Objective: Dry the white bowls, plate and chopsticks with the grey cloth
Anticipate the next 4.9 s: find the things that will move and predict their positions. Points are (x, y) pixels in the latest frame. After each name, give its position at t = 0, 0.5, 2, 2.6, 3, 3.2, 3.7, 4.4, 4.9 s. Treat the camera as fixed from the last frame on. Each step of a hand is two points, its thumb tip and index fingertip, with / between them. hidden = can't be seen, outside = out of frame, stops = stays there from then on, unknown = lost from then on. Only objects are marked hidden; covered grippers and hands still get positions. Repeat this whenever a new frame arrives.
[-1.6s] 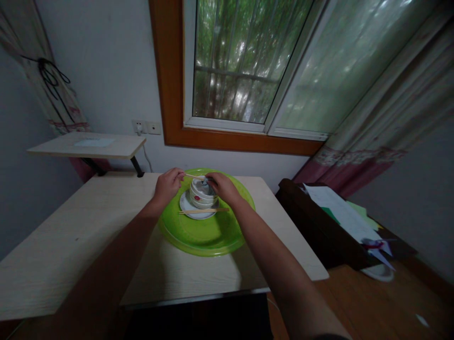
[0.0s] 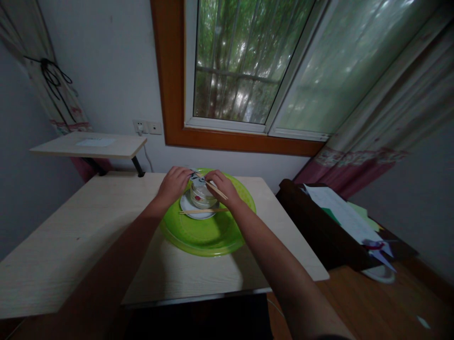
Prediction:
grey cloth: (196, 177) (197, 179) (221, 171) (212, 183) (203, 188) (198, 190) (210, 183) (203, 185) (210, 182)
pair of wooden chopsticks: (211, 187) (209, 186) (201, 176) (199, 174) (198, 178) (203, 178) (198, 174) stops
left hand: (189, 178)/(194, 173) (188, 181)/(191, 170) (191, 180)/(189, 182) (189, 178)/(188, 180) (192, 181)/(190, 183) (194, 183)/(192, 185) (186, 175)/(186, 178) (191, 180)/(189, 183) (184, 175)/(185, 178)
right hand: (207, 184)/(203, 182) (206, 186)/(202, 184) (227, 167)/(230, 169) (214, 176)/(211, 171) (207, 182)/(203, 177) (202, 184)/(198, 180) (214, 176)/(211, 174) (206, 181)/(202, 177) (215, 175)/(211, 174)

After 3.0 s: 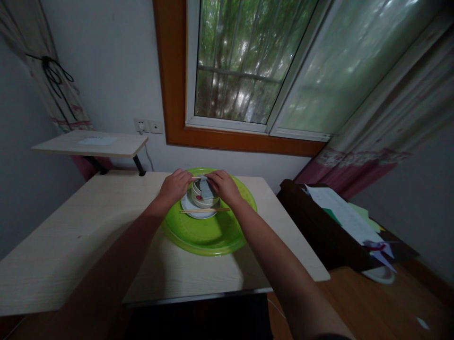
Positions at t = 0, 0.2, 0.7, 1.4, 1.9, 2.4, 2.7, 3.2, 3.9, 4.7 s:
grey cloth: (204, 187) (199, 189) (211, 183) (204, 185) (211, 181) (200, 183) (209, 183) (223, 176) (219, 177) (217, 178)
pair of wooden chopsticks: (199, 178) (204, 178) (200, 173) (199, 177) (199, 173) (199, 179) (198, 173) (189, 167) (190, 159) (209, 221)
left hand: (193, 180)/(191, 182) (195, 182)/(193, 185) (187, 174)/(187, 178) (192, 180)/(190, 182) (186, 174)/(186, 178) (195, 183)/(194, 185) (185, 174)/(186, 178) (175, 166)/(173, 168) (195, 164)/(194, 166) (207, 222)/(210, 225)
right hand: (208, 181)/(204, 177) (203, 183)/(200, 179) (215, 176)/(212, 173) (207, 180)/(203, 176) (216, 174)/(213, 174) (202, 184)/(199, 180) (215, 176)/(211, 173) (232, 171)/(230, 167) (226, 173)/(223, 169) (224, 174)/(221, 171)

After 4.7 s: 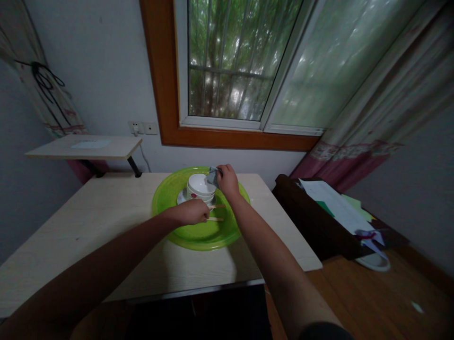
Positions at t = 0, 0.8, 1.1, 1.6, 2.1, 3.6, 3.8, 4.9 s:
grey cloth: (212, 177) (211, 178) (211, 177) (211, 178) (213, 176) (209, 181) (208, 181) (188, 176)
pair of wooden chopsticks: (211, 207) (211, 207) (211, 207) (198, 209) (196, 203) (194, 176) (197, 176) (198, 166)
left hand: (204, 220)/(207, 222) (178, 219)/(179, 220) (180, 219)/(179, 221) (184, 211)/(184, 209) (177, 198)/(175, 199) (188, 174)/(190, 174) (199, 181)/(199, 173) (177, 169)/(178, 168)
right hand: (219, 172)/(215, 169) (218, 173)/(214, 170) (218, 173)/(214, 170) (218, 173)/(215, 169) (219, 171)/(216, 168) (209, 173)/(213, 172) (207, 174)/(211, 171) (220, 168)/(217, 170)

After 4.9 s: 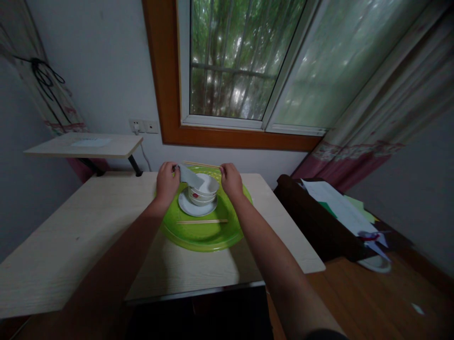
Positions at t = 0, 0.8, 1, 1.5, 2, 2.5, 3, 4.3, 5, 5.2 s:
grey cloth: (189, 176) (172, 169) (180, 172) (189, 215) (189, 215) (192, 216) (184, 210) (189, 191) (193, 191) (192, 193)
pair of wooden chopsticks: (201, 165) (196, 179) (201, 177) (202, 174) (197, 171) (199, 171) (196, 173) (206, 175) stops
left hand: (178, 168)/(179, 167) (161, 164)/(160, 162) (174, 166)/(176, 161) (195, 178)/(198, 176) (193, 191)/(196, 193) (193, 223)/(187, 216) (179, 194)/(181, 196) (200, 181)/(205, 173) (198, 169)/(199, 165) (201, 172)/(201, 173)
right hand: (222, 168)/(219, 170) (219, 170)/(219, 175) (215, 171)/(213, 175) (214, 171)/(212, 175) (218, 169)/(216, 173) (219, 169)/(217, 172) (217, 170)/(214, 172) (211, 173)/(209, 176) stops

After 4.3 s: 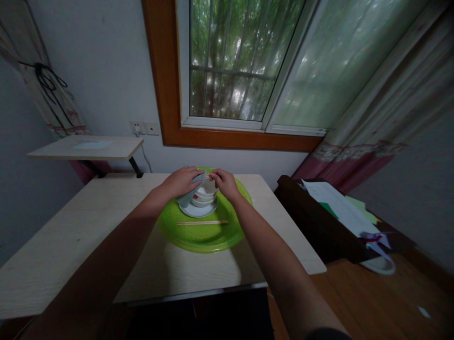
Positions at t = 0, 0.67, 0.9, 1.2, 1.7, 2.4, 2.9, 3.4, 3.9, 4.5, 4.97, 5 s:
grey cloth: (189, 193) (193, 193) (193, 195) (193, 195) (195, 197) (186, 197) (200, 194) (189, 195) (198, 194) (192, 195) (201, 193) (201, 193)
left hand: (201, 182)/(205, 175) (198, 170)/(200, 167) (201, 173)/(201, 174) (203, 179)/(204, 176) (204, 176)/(205, 175) (192, 178)/(192, 178) (208, 175)/(206, 175) (196, 177)/(196, 177) (207, 172)/(206, 172) (196, 177)/(197, 176) (209, 173)/(208, 173) (209, 173)/(209, 173)
right hand: (211, 174)/(209, 177) (208, 176)/(206, 179) (209, 175)/(208, 177) (209, 174)/(208, 177) (211, 174)/(209, 178) (221, 166)/(219, 172) (211, 172)/(209, 175) (232, 162)/(229, 166) (213, 170)/(209, 174) (234, 161)/(230, 166) (213, 171)/(210, 174) (213, 171)/(210, 174)

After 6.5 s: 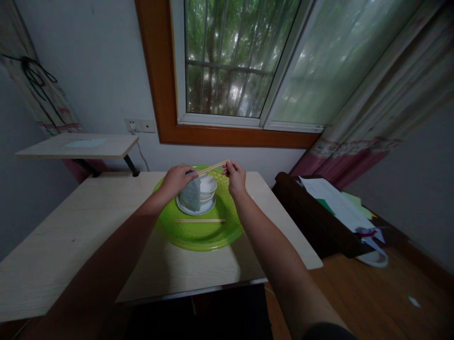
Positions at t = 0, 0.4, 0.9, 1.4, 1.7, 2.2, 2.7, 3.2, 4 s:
grey cloth: (190, 194) (188, 193) (197, 191) (199, 188) (197, 190) (200, 190) (199, 192) (201, 189) (196, 193)
pair of wooden chopsticks: (211, 168) (208, 168) (210, 169) (210, 167) (192, 173) (190, 172) (191, 174) (187, 172) (190, 177)
left hand: (197, 174)/(197, 174) (195, 173)/(195, 173) (206, 171)/(205, 167) (194, 175)/(193, 174) (195, 176)/(194, 175) (179, 174)/(180, 175) (180, 175)/(182, 177) (172, 174)/(176, 176) (184, 178)/(187, 179)
right hand: (229, 160)/(225, 164) (226, 161)/(222, 164) (215, 165)/(211, 169) (218, 164)/(214, 167) (205, 173)/(205, 163) (206, 173)/(204, 171) (202, 176)/(201, 174) (206, 174)/(204, 172) (199, 180)/(198, 176)

